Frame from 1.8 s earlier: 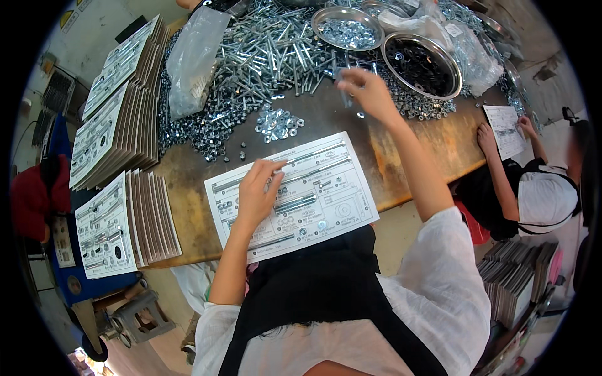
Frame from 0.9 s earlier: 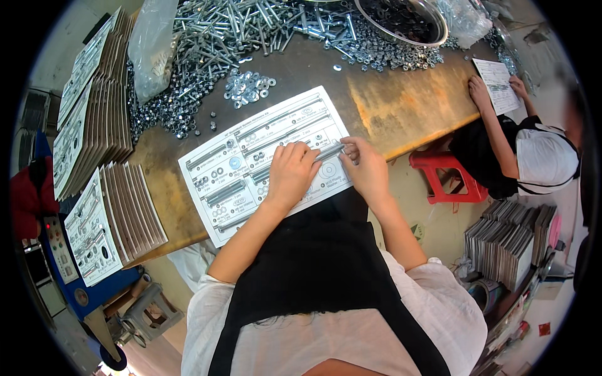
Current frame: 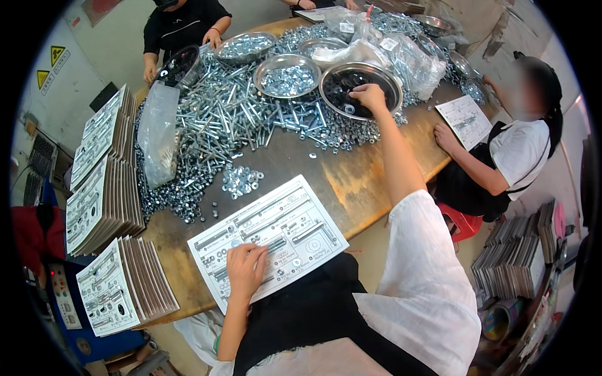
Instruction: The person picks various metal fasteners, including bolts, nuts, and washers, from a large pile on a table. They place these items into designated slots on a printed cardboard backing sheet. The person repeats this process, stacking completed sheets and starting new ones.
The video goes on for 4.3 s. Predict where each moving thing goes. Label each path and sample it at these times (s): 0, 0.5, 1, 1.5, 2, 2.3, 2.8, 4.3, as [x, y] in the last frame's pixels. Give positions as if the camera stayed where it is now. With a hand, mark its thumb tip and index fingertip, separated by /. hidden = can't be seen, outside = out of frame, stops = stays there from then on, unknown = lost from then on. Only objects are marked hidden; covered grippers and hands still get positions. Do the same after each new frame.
black plastic washers: hidden hidden [350, 97] [267, 229] [267, 228] [325, 182] [312, 242] hidden
left hand: [264, 253]/[265, 248] [255, 260]/[257, 254] [255, 259]/[256, 254] [270, 235]/[261, 221] [268, 238]/[260, 228] [315, 174]/[310, 165] [292, 165]/[298, 159] [224, 210]/[219, 207]
right hand: [353, 96]/[357, 91] [352, 99]/[356, 95] [345, 100]/[345, 96] [279, 230]/[290, 219] [286, 220]/[288, 211] [331, 190]/[327, 182] [316, 242]/[313, 236] [231, 198]/[230, 195]

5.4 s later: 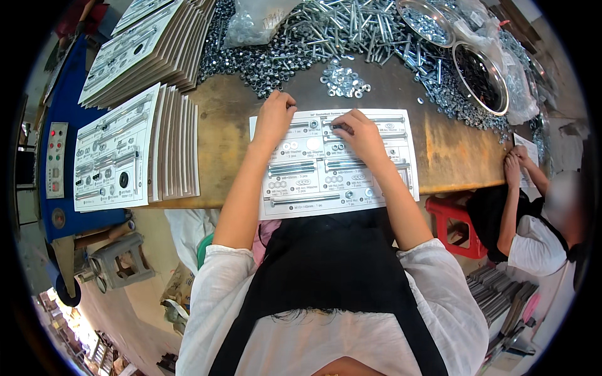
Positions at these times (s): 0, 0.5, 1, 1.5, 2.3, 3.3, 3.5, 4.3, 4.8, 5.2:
small bunch of lock nuts: hidden [280, 95] [280, 93] [337, 179] hidden hidden hidden [334, 179] stops
small bunch of lock nuts: hidden hidden hidden hidden [275, 94] [267, 97] [264, 93] [275, 182] [282, 184] [288, 186]
left hand: [294, 109]/[291, 105] [277, 91]/[275, 90] [282, 99]/[278, 93] [320, 186]/[325, 178] [266, 98]/[262, 95] [265, 104]/[260, 101] [254, 102]/[249, 97] [274, 188]/[271, 180] [338, 113]/[333, 106] [335, 91]/[330, 90]
right hand: [337, 132]/[337, 125] [293, 106]/[296, 95] [284, 90]/[284, 83] [339, 185]/[339, 176] [287, 98]/[285, 90] [272, 95]/[271, 89] [276, 85]/[277, 81] [284, 187]/[283, 179] [373, 95]/[368, 87] [364, 98]/[364, 91]

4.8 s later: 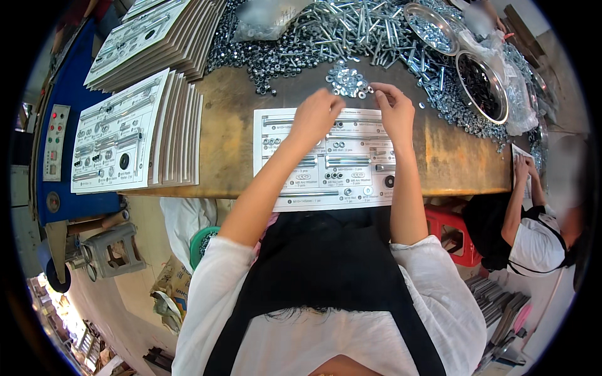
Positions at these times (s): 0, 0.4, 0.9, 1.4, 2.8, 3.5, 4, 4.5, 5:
small bunch of lock nuts: [276, 176] [291, 173] [312, 168] stops
small stack of silver washers: hidden [359, 94] [346, 106] [357, 133] [359, 176] stops
small stack of silver washers: hidden hidden hidden hidden [351, 88] [382, 102] [385, 120] [397, 117] [397, 123]
left hand: [341, 111]/[336, 105] [339, 91]/[333, 90] [337, 106]/[340, 101] [356, 141]/[359, 128] [344, 94]/[347, 89] [344, 94]/[339, 84] [349, 85]/[352, 78] [395, 120]/[399, 111] [395, 129]/[395, 111]
right hand: [376, 96]/[371, 89] [367, 99]/[366, 93] [354, 108]/[356, 99] [362, 134]/[364, 123] [358, 92]/[365, 88] [387, 104]/[385, 104] [391, 120]/[387, 122] [400, 117]/[393, 117] [407, 122]/[399, 121]

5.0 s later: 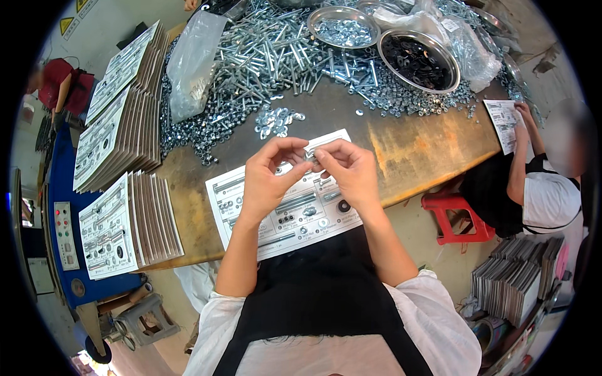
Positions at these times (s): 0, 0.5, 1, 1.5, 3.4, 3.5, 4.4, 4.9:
small stack of silver washers: [310, 157] [286, 168] [264, 227] stops
small stack of silver washers: hidden hidden hidden [281, 135] [290, 150] [293, 151] [323, 126] [346, 126]
left hand: [308, 165]/[302, 147] [283, 176]/[276, 163] [264, 233]/[261, 226] [271, 160]/[270, 159] [292, 159]/[285, 152] [295, 160]/[288, 154] [317, 129]/[309, 123] [318, 111]/[313, 107]
right hand: [319, 152]/[315, 153] [294, 174]/[286, 166] [282, 194]/[272, 188] [289, 138]/[290, 130] [300, 150]/[295, 153] [302, 152]/[297, 154] [326, 122]/[323, 125] [350, 125]/[347, 123]

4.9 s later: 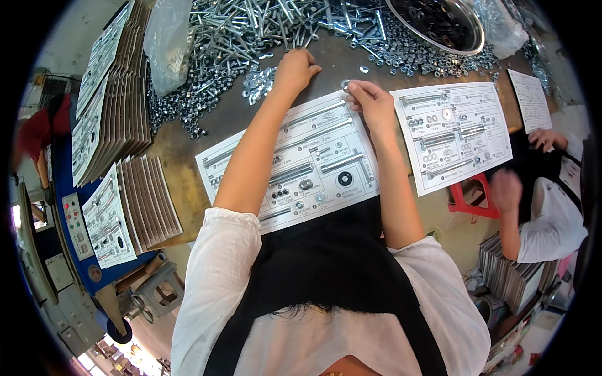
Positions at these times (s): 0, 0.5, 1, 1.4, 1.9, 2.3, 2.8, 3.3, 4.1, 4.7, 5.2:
printed cardboard backing sheet: [290, 164] [290, 164] [290, 164] [290, 164] [290, 164] [290, 164] [291, 165] [293, 164] [191, 159] [115, 203] [115, 213]
small stack of silver washers: [346, 86] [335, 94] [339, 95] [331, 109] [330, 106] [322, 112] [108, 185] stops
left hand: [315, 67]/[309, 63] [332, 89]/[330, 83] [336, 107]/[331, 94] [328, 108]/[324, 99] [330, 117]/[325, 107] [329, 124]/[322, 112] [290, 125]/[281, 116] [224, 229]/[217, 217] [145, 267]/[134, 244] [99, 256]/[94, 242] [100, 257]/[96, 243]
right hand: [351, 84]/[348, 82] [338, 84]/[336, 80] [347, 98]/[336, 96] [338, 110]/[332, 105] [334, 120]/[332, 109] [359, 130]/[354, 110] [368, 127]/[365, 112] [375, 117]/[376, 116] [304, 29]/[296, 24] [130, 165]/[132, 156] [123, 183]/[126, 176]

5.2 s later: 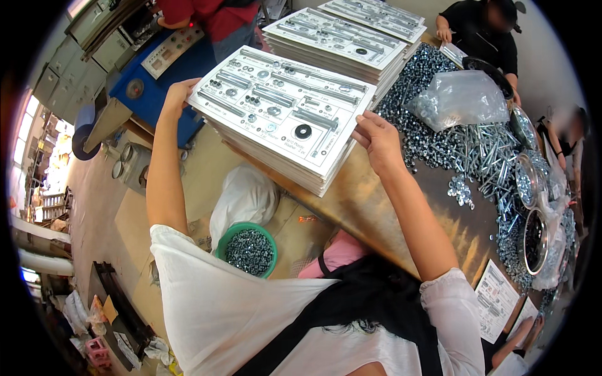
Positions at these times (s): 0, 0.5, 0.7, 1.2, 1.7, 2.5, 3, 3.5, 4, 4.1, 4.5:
single silver washer: hidden hidden hidden hidden [248, 67] [302, 81] [416, 237] hidden hidden hidden hidden
left hand: [190, 92]/[201, 80] [187, 100]/[197, 87] [186, 100]/[193, 91] [178, 96]/[180, 91] [248, 74]/[247, 70] [284, 95]/[295, 82] [415, 240]/[410, 232] [449, 242]/[444, 247] [424, 210]/[421, 210] [428, 212]/[426, 214] [426, 216]/[424, 219]
right hand: [358, 115]/[356, 112] [373, 144]/[368, 143] [373, 182]/[369, 183] [369, 188]/[369, 190] [368, 186]/[364, 187] [365, 182]/[361, 181] [419, 246]/[419, 233] [506, 322]/[508, 321] [502, 324]/[504, 325] [505, 321]/[506, 322] [507, 320]/[506, 322]

